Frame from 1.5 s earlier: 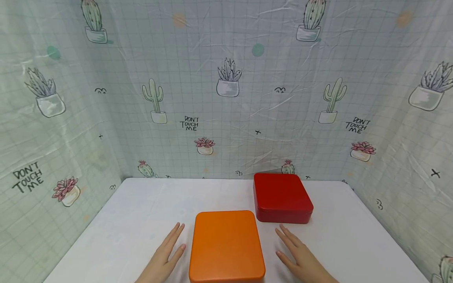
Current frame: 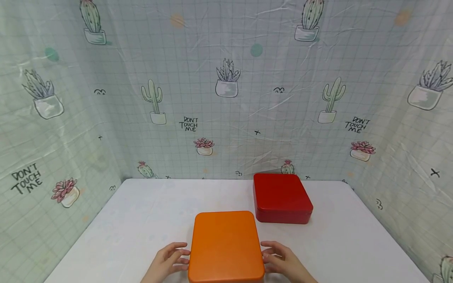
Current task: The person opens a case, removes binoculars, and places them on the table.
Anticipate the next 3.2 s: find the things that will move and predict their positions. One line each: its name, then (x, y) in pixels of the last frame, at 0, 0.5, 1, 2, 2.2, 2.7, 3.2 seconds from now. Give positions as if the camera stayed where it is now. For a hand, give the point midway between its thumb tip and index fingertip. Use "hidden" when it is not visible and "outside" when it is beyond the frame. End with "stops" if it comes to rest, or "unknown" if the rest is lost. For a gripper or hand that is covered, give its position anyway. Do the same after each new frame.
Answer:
left hand: (184, 248) (186, 256) (188, 256) (185, 262) (184, 272) stops
right hand: (260, 249) (260, 255) (258, 257) (258, 263) (259, 269) stops

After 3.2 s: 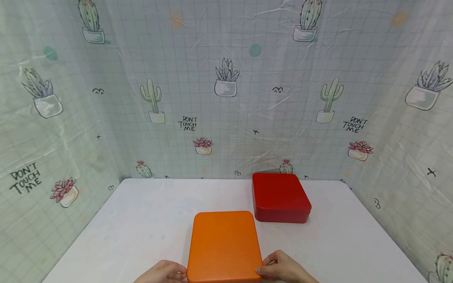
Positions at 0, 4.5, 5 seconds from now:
right hand: (259, 271) (257, 220) (258, 226)

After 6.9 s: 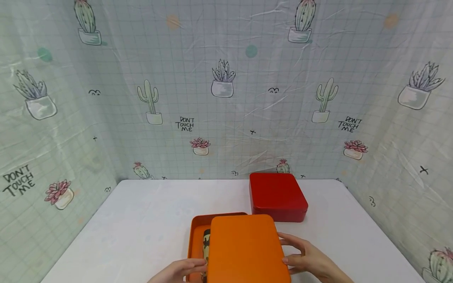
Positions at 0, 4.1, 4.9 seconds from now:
orange square case lid: (246, 251) (298, 252) (297, 251)
left hand: (199, 267) (269, 262) (247, 249)
right hand: (278, 244) (333, 246) (319, 240)

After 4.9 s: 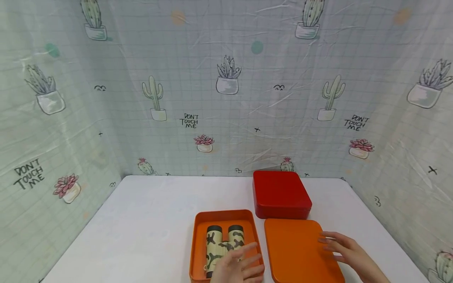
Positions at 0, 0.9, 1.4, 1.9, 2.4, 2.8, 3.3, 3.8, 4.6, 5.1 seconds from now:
camouflage binoculars: (224, 249) (224, 249) (224, 249) (224, 249) (225, 248) (225, 248) (224, 249) (225, 248) (219, 243) (212, 235)
left hand: (250, 247) (211, 233) (208, 228) (220, 242) (226, 248) (227, 253) (227, 254) (227, 255) (221, 248) (213, 241)
right hand: (323, 239) (278, 247) (255, 255) (244, 258) unknown

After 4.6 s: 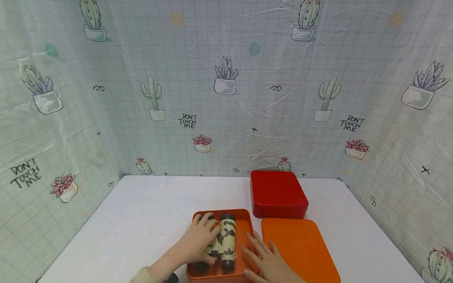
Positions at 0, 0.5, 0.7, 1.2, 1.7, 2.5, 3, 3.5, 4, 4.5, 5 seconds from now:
camouflage binoculars: (216, 242) (209, 235) (202, 235) (182, 237) (167, 240) (162, 249) stops
left hand: (218, 247) (210, 241) (203, 240) (183, 243) (167, 245) (163, 253) (162, 253) (162, 252) (162, 252) (166, 250) (183, 229)

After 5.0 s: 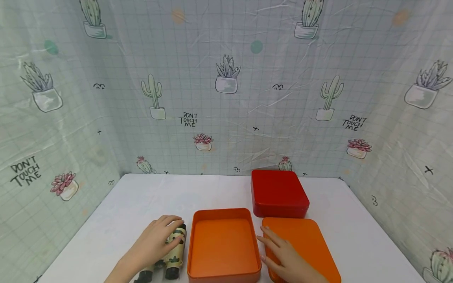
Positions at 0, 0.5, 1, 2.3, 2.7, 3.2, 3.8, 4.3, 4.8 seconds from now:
left hand: (182, 231) (203, 214) (229, 200) (248, 192) (248, 192) (245, 190) (243, 190) stops
right hand: (257, 247) (276, 230) (299, 212) (309, 197) (306, 200) (304, 200) (302, 199) (306, 199) (307, 201)

